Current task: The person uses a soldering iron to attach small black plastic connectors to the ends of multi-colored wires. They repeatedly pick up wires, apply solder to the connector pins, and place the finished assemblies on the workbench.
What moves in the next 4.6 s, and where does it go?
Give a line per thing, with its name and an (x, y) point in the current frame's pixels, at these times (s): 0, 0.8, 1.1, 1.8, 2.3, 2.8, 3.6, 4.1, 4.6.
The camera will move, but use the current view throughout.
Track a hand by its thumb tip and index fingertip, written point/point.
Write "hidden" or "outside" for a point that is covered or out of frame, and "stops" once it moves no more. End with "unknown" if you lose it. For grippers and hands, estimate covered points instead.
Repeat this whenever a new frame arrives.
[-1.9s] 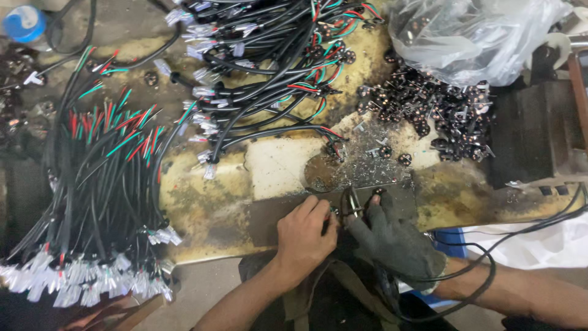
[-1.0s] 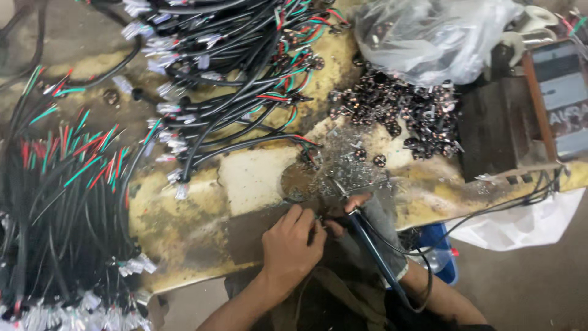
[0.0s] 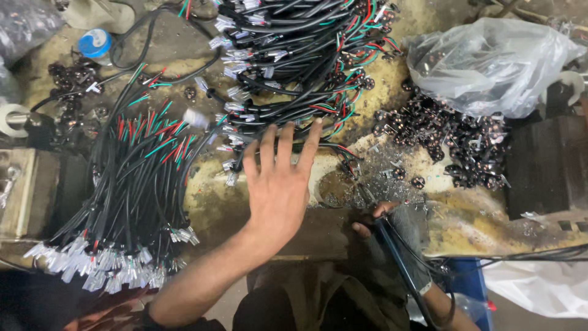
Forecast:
blue soldering iron: (391, 246) (414, 255) (414, 262) (391, 261) (397, 267) (386, 261) (387, 265) (374, 265) (385, 276)
black cable with colored wires: (182, 175) (261, 247) (343, 262) (314, 239) (314, 241) (308, 253) (315, 240) (312, 206) (311, 246)
small round black connector: (360, 226) (347, 227) (347, 227) hidden hidden hidden hidden hidden (338, 238)
left hand: (290, 180)/(302, 141) (271, 233)/(274, 224) (328, 281)/(325, 274) (326, 232)/(328, 222) (336, 234)/(334, 229) (328, 245)/(325, 239) (331, 231)/(327, 227) (325, 199)/(316, 199) (331, 243)/(326, 240)
right hand: (356, 228)/(375, 214) (379, 230)/(388, 218) (372, 237)/(399, 224) (346, 238)/(375, 222) (347, 245)/(374, 228) (340, 241)/(367, 227) (344, 240)/(371, 229) (350, 242)/(362, 234) (348, 256)/(374, 230)

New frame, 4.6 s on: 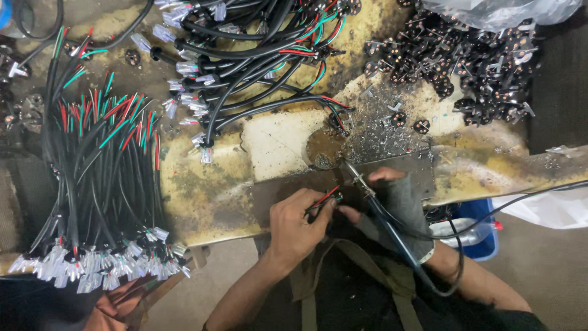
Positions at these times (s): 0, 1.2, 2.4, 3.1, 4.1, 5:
blue soldering iron: (390, 228) (416, 252) (403, 234) (378, 217) (396, 219) (372, 238)
right hand: (350, 212)/(375, 182) (374, 216)/(377, 222) (362, 225)/(368, 205) (331, 199)/(357, 179) (343, 199)/(371, 184) (345, 217)/(353, 201)

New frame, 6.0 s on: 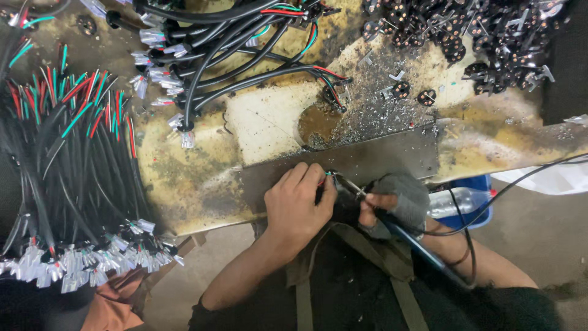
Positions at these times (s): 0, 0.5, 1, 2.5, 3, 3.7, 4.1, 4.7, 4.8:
blue soldering iron: (406, 237) (415, 233) (412, 241) (455, 105) (434, 167) (419, 192) (388, 228) (387, 205) (387, 204)
small round black connector: hidden hidden hidden hidden hidden (389, 153) (387, 147) (353, 169) (351, 166)
right hand: (363, 203)/(368, 197) (366, 195)/(367, 192) (371, 199)/(379, 202) (448, 51)/(467, 46) (411, 125)/(430, 119) (403, 160)/(405, 145) (372, 193)/(359, 172) (348, 177)/(367, 165) (350, 176)/(364, 167)

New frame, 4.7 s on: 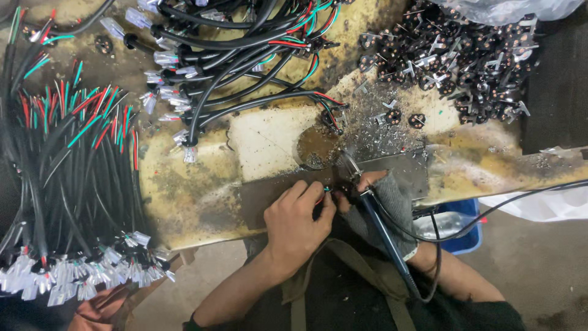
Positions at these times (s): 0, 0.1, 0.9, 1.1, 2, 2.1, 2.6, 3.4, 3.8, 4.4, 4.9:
blue soldering iron: (379, 225) (380, 224) (374, 221) (382, 220) (407, 214) (427, 209) (404, 212) (402, 207) (399, 220) (399, 234) (376, 239)
black cable with colored wires: (319, 200) (320, 200) (214, 98) stops
black cable with colored wires: (137, 191) (137, 191) (127, 181) (123, 182) (302, 203) (344, 221) (318, 204) (332, 202) (309, 215) (297, 181) (303, 209)
small round black connector: (347, 188) (345, 186) (336, 186) (340, 185) (337, 186) (337, 186) (337, 186) (337, 186) (337, 186) (337, 186) (334, 196)
left hand: (326, 198)/(317, 201) (327, 199)/(318, 200) (132, 191)/(115, 209) (127, 186)/(129, 207) (284, 221)/(289, 213) (326, 248)/(325, 237) (333, 196)/(331, 189) (336, 215)/(330, 202) (330, 207)/(323, 201) (309, 175)/(303, 175) (321, 204)/(316, 202)
right hand: (342, 197)/(360, 186) (344, 196)/(357, 188) (332, 198)/(357, 185) (340, 193)/(363, 181) (371, 195)/(388, 181) (381, 184)/(402, 173) (349, 193)/(366, 185) (347, 197)/(370, 169) (342, 197)/(370, 180) (350, 204)/(376, 188) (345, 226)/(351, 211)

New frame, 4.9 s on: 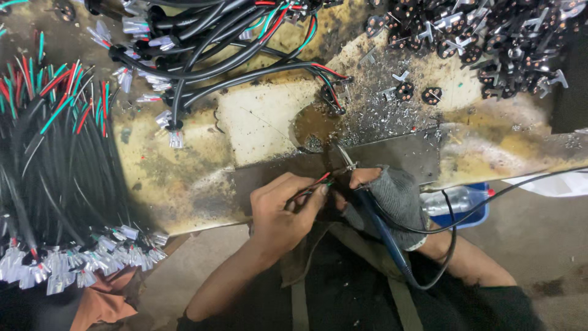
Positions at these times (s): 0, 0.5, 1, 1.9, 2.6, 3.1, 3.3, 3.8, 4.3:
blue soldering iron: (379, 223) (397, 224) (399, 244) (409, 247) (424, 238) (438, 224) (405, 231) (429, 223) (383, 203)
black cable with colored wires: (301, 194) (307, 195) (316, 182) (320, 181) (319, 179) (318, 175) (321, 172) (320, 177) (314, 178)
left hand: (322, 187)/(316, 185) (323, 189)/(318, 186) (329, 184)/(321, 178) (331, 183)/(323, 179) (331, 180)/(322, 177) (329, 177)/(320, 175) (330, 176)/(321, 174) (331, 178)/(322, 176) (326, 180)/(316, 174)
right hand: (347, 209)/(353, 194) (363, 202)/(384, 178) (370, 204)/(371, 205) (378, 210)/(381, 212) (378, 192)/(382, 195) (386, 190)/(396, 179) (364, 197)/(370, 188) (392, 189)/(397, 176) (334, 172)/(350, 169)

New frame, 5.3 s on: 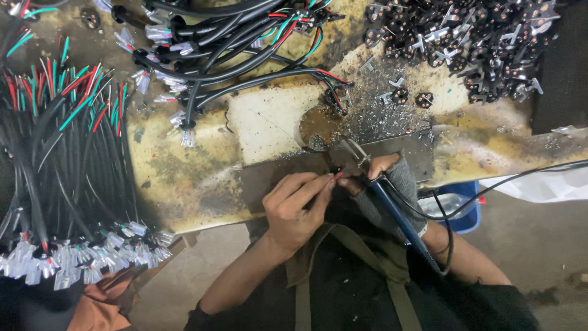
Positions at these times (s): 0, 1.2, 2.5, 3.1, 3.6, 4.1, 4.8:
blue soldering iron: (393, 210) (369, 227) (402, 252) (421, 241) (412, 251) (416, 243) (443, 145)
small round black connector: (336, 172) (329, 185) (331, 180) (332, 181) (331, 179) (329, 180) (325, 177)
left hand: (328, 182)/(325, 175) (320, 184)/(317, 190) (330, 184)/(321, 190) (332, 186)/(324, 190) (332, 185)/(322, 189) (328, 186)/(319, 192) (325, 182)/(315, 185)
right hand: (344, 185)/(359, 177) (343, 205)/(349, 188) (367, 213)/(372, 211) (376, 208)/(382, 207) (365, 214)/(374, 207) (363, 218)/(369, 210) (428, 101)/(438, 96)

